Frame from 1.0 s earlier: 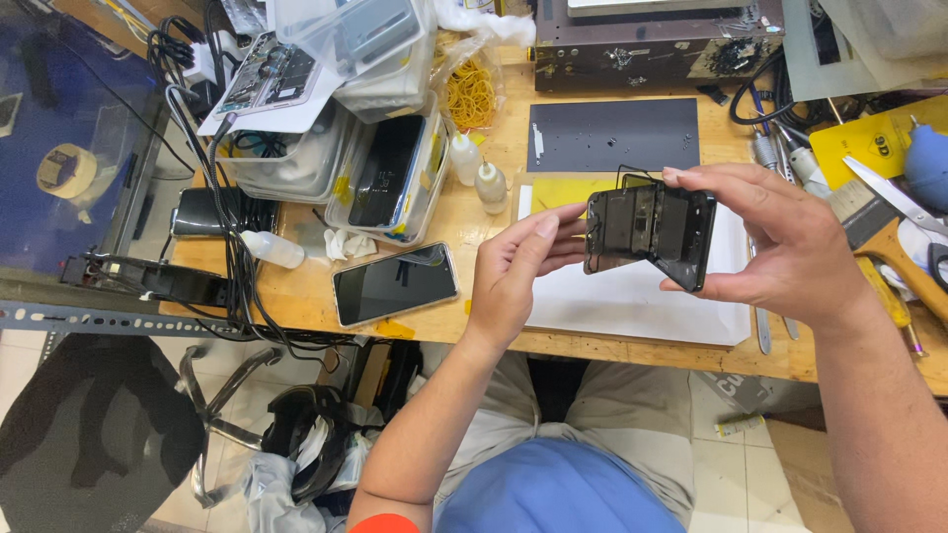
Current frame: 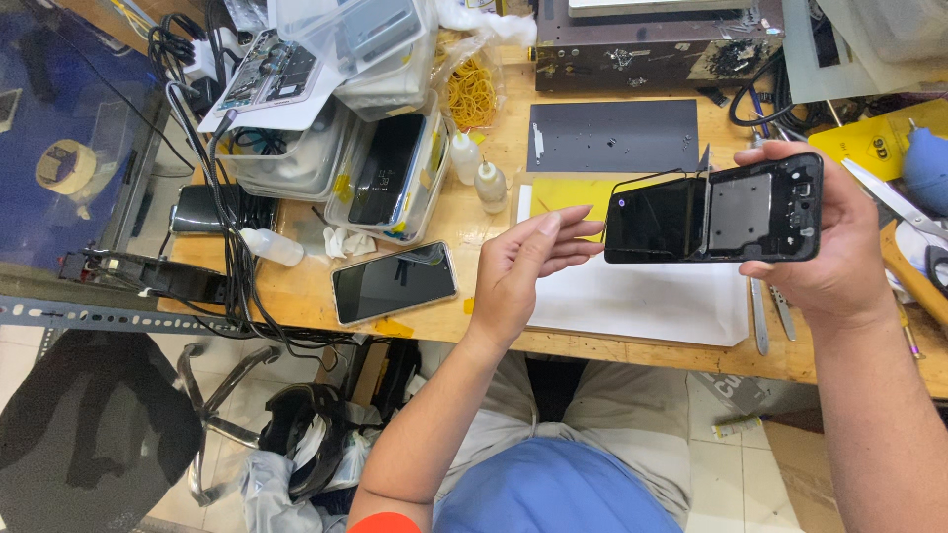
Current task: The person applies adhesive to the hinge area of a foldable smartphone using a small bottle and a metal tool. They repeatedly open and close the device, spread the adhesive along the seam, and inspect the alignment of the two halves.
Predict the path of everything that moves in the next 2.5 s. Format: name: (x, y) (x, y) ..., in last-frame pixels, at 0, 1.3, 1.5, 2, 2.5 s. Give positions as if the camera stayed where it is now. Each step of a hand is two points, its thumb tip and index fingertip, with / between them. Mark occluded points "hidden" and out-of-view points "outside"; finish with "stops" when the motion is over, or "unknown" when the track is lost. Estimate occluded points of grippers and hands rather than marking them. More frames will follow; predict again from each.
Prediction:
black foldable smartphone: (708, 215) (669, 209) (660, 214) (657, 219) (654, 222)
left hand: (552, 222)/(588, 212) (576, 178)/(587, 154) (582, 176)/(598, 168) (599, 192)/(599, 178) (591, 191)/(602, 185)
right hand: (752, 271)/(768, 152) (665, 257)/(708, 151) (667, 256)/(695, 162) (656, 264)/(681, 169) (648, 267)/(672, 178)

